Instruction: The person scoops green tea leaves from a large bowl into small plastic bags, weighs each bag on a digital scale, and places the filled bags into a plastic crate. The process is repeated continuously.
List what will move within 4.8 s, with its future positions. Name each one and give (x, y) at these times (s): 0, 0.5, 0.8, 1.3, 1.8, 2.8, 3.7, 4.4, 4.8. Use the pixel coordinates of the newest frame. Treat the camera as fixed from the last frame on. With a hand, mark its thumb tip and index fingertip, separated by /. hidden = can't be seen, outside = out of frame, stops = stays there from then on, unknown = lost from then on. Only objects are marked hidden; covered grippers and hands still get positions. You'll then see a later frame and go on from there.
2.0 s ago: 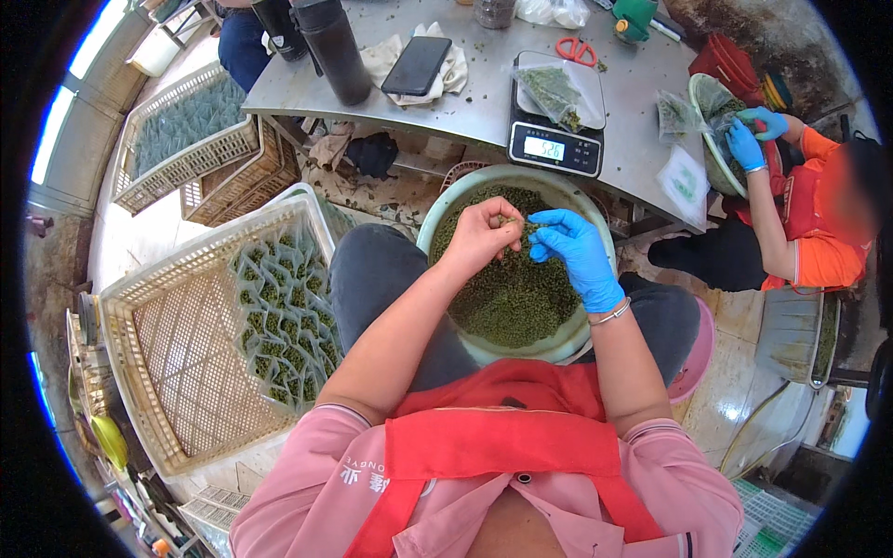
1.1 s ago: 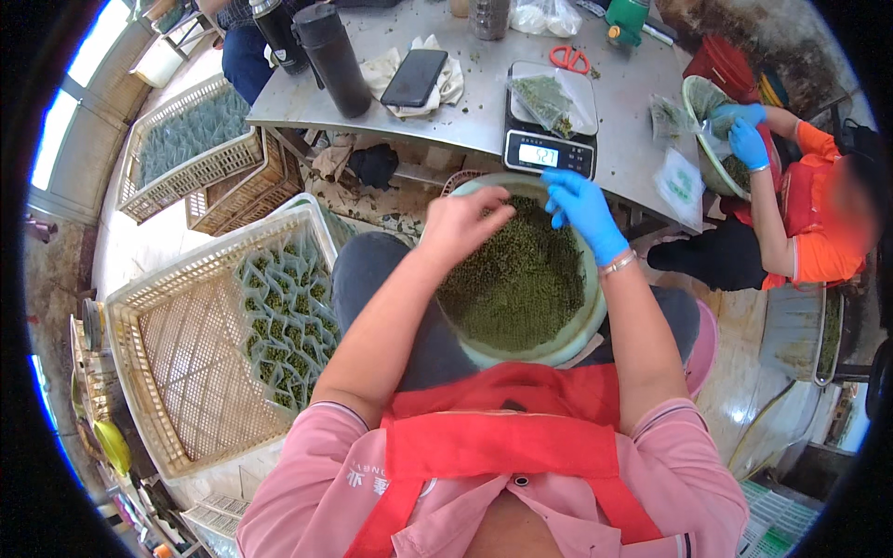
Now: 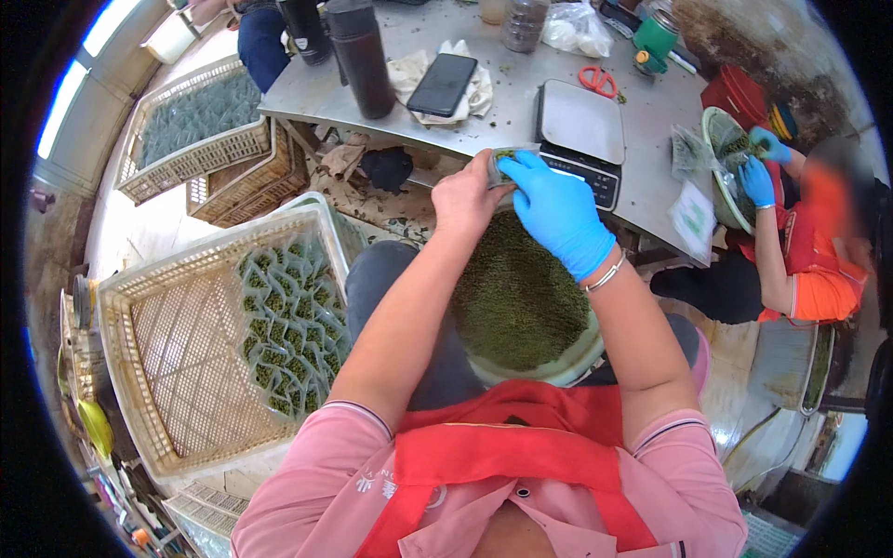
small plastic bag of green leaves: (508, 165) (492, 160) (493, 163) (454, 167) (224, 312) hidden hidden hidden hidden
small plastic bag of green leaves: (691, 152) (691, 152) (681, 152) (590, 113) (597, 138) (597, 138) (597, 138) (589, 140) (588, 138)
left hand: (499, 190)/(488, 152) (506, 180)/(477, 155) (507, 183)/(467, 150) (442, 165)/(433, 157) (233, 318)/(221, 314) (539, 313)/(547, 296) (534, 289)/(537, 276) stops
right hand: (521, 191)/(509, 174) (682, 169)/(688, 151) (702, 153)/(704, 142) (609, 148)/(609, 136) (549, 284)/(543, 271) (561, 284)/(561, 281) (629, 178)/(632, 161) (599, 192)/(600, 160) (604, 193)/(603, 179)

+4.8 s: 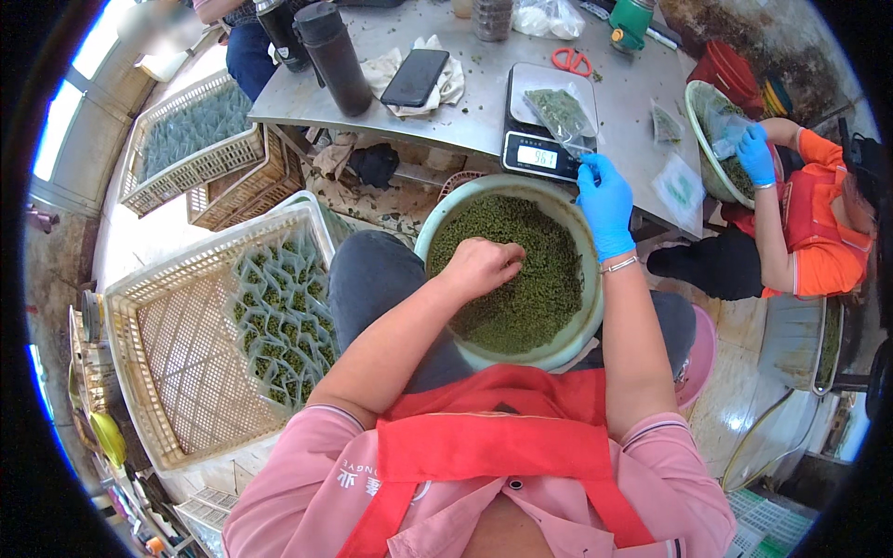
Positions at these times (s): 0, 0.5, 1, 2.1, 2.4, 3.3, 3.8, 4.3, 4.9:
small plastic bag of green leaves: (560, 116) (556, 114) (559, 116) (559, 116) (559, 116) (559, 116) (559, 116) (560, 118) (478, 135)
small green sprig: hidden hidden (581, 140) (534, 240) (561, 223) (575, 181) (579, 141) hidden hidden
left hand: (518, 269)/(520, 256) (516, 269)/(518, 256) (515, 268)/(516, 257) (526, 245)/(516, 249) (523, 249)/(513, 260) (529, 246)/(516, 264) (535, 291)/(536, 270) (450, 149)/(447, 142) (472, 162)/(456, 137)
right hand: (581, 168)/(580, 155) (578, 146)/(580, 143) (588, 151)/(587, 143) (549, 239)/(545, 228) (575, 222)/(575, 213) (586, 186)/(586, 176) (597, 193)/(592, 171) (589, 180)/(587, 154) (488, 159)/(481, 153)

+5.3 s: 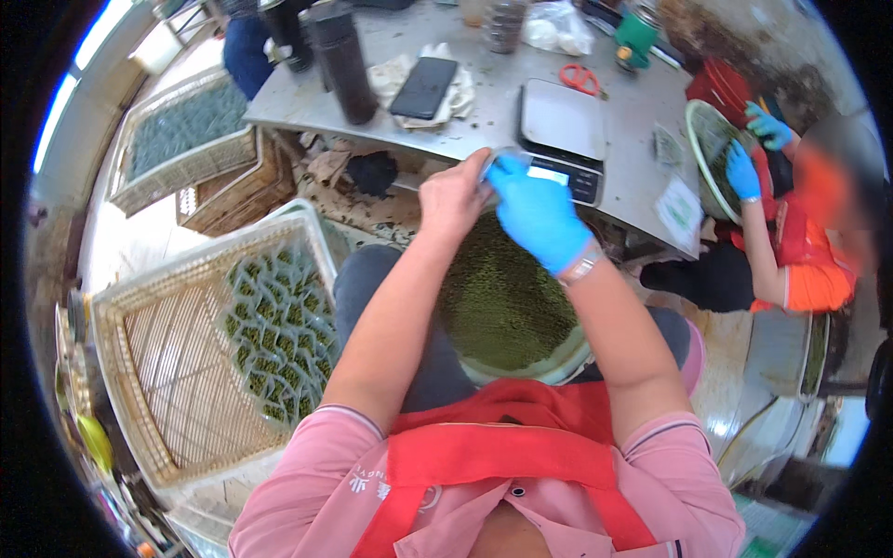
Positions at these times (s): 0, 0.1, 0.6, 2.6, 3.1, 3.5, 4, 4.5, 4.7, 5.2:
small plastic bag of green leaves: (502, 163) (501, 165) (468, 155) hidden hidden hidden hidden hidden hidden hidden
small plastic bag of green leaves: (667, 146) (667, 146) (663, 147) (567, 136) (581, 136) (573, 138) (567, 133) stops
small green sprig: hidden hidden hidden hidden hidden hidden (575, 212) (541, 244) (532, 253) (570, 213)
left hand: (486, 188)/(485, 152) (480, 188)/(484, 155) (477, 168)/(448, 149) (487, 191)/(486, 178) (585, 113)/(581, 93) (590, 131)/(589, 108) (558, 145)/(561, 129) (536, 254)/(538, 244) (531, 257)/(531, 249) (522, 237)/(523, 234)
right hand: (504, 193)/(493, 178) (498, 191)/(493, 179) (672, 149)/(670, 143) (555, 266)/(553, 251) (560, 152)/(576, 147) (559, 150)/(567, 154) (580, 221)/(575, 221) (557, 243)/(552, 226) (548, 249)/(543, 237) (594, 224)/(584, 217)

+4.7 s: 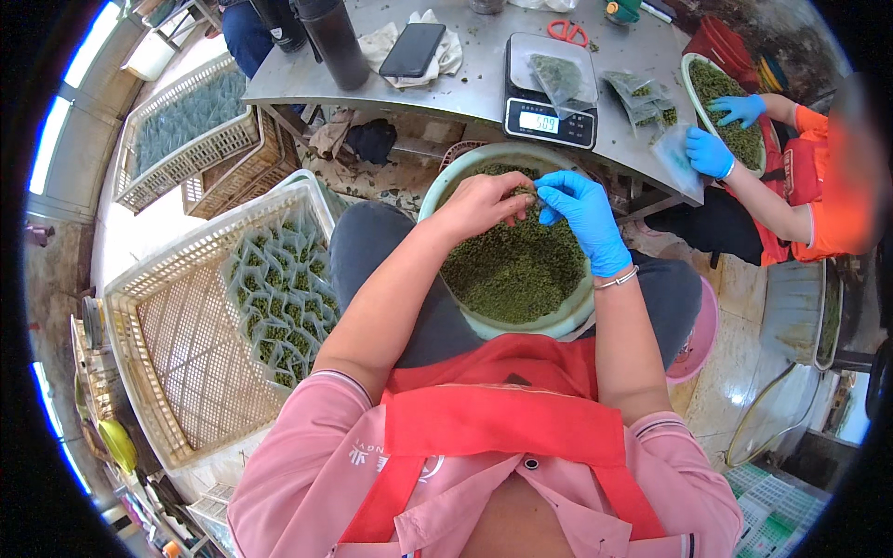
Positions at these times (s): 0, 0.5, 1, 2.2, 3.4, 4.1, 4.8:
small plastic bag of green leaves: (557, 80) (557, 80) (555, 81) (555, 76) (485, 96) (492, 109) (454, 110)
small green sprig: (530, 197) (565, 156) hidden hidden hidden hidden hidden
left hand: (529, 200)/(529, 194) (518, 180)/(520, 178) (530, 225)/(536, 195) (506, 162)/(503, 149) (480, 115)/(462, 88) (478, 140)/(481, 101) (463, 111)/(443, 108)
right hand: (545, 191)/(540, 180) (591, 165)/(580, 159) (574, 126)/(570, 102) (559, 126)/(558, 95) (512, 121)/(502, 113) (494, 144)/(481, 127) (621, 60)/(615, 52)

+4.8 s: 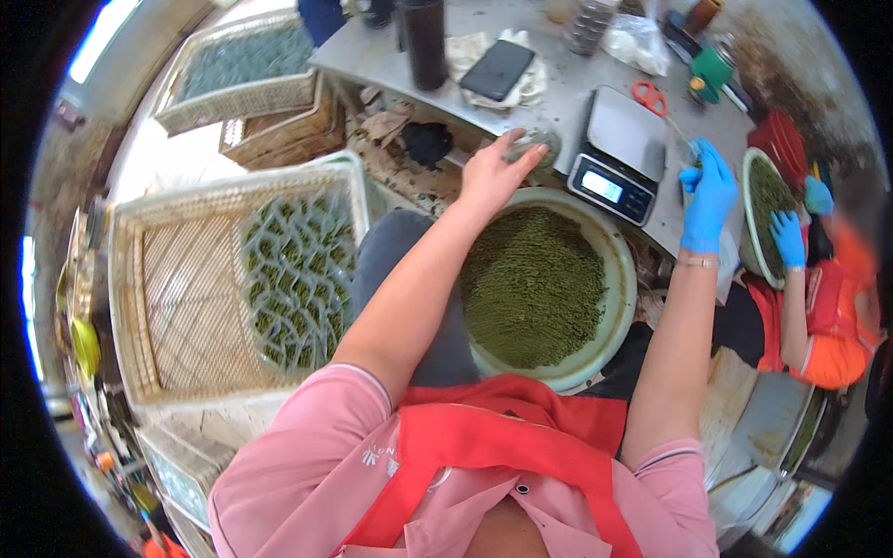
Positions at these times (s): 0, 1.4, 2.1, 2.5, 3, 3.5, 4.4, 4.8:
small plastic bag of green leaves: (685, 145) (627, 145) (630, 141) (560, 146) (563, 162) (537, 147) (205, 225) (255, 219)
small plastic bag of green leaves: hidden hidden hidden hidden (723, 187) (713, 185) (627, 140) (627, 140)
left hand: (542, 152)/(520, 138) (330, 191)/(327, 170) (536, 180)/(534, 167) (545, 176)/(539, 139) (536, 181)/(554, 144) (543, 167)/(517, 136) (220, 226)/(212, 229) (265, 230)/(249, 216)
right hand: (704, 153)/(700, 142) (506, 337)/(513, 330) (605, 182)/(614, 162) (566, 180)/(561, 167) (550, 189)/(551, 160) (720, 195)/(722, 178) (592, 256)/(589, 238) (517, 330)/(522, 324)

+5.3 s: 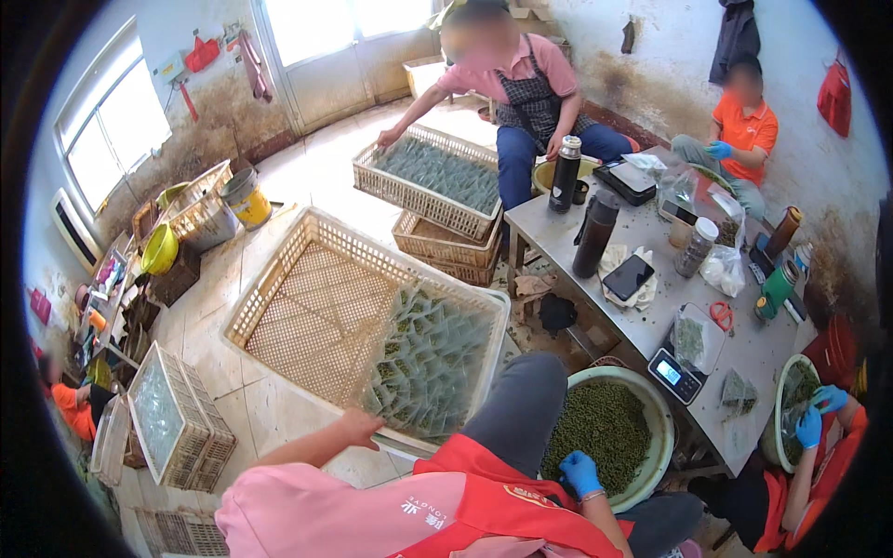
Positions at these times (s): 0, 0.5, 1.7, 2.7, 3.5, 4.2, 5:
small plastic bag of green leaves: (689, 338) (689, 338) (689, 338) (689, 338) (689, 338) (689, 338) (647, 329)
large white plastic crate: (366, 332) (372, 337) (390, 328) stops
left hand: (382, 444)/(373, 428) (396, 425)/(393, 426) (593, 411)/(594, 406) (606, 365)/(605, 360) (605, 371)/(604, 367) (613, 367)/(613, 362) (631, 352)/(630, 333)
right hand: (562, 466)/(565, 467) (586, 445)/(586, 449) (678, 386)/(681, 375) (544, 479)/(542, 481) (677, 399)/(674, 391) (642, 409)/(646, 407) (646, 353)/(646, 353)

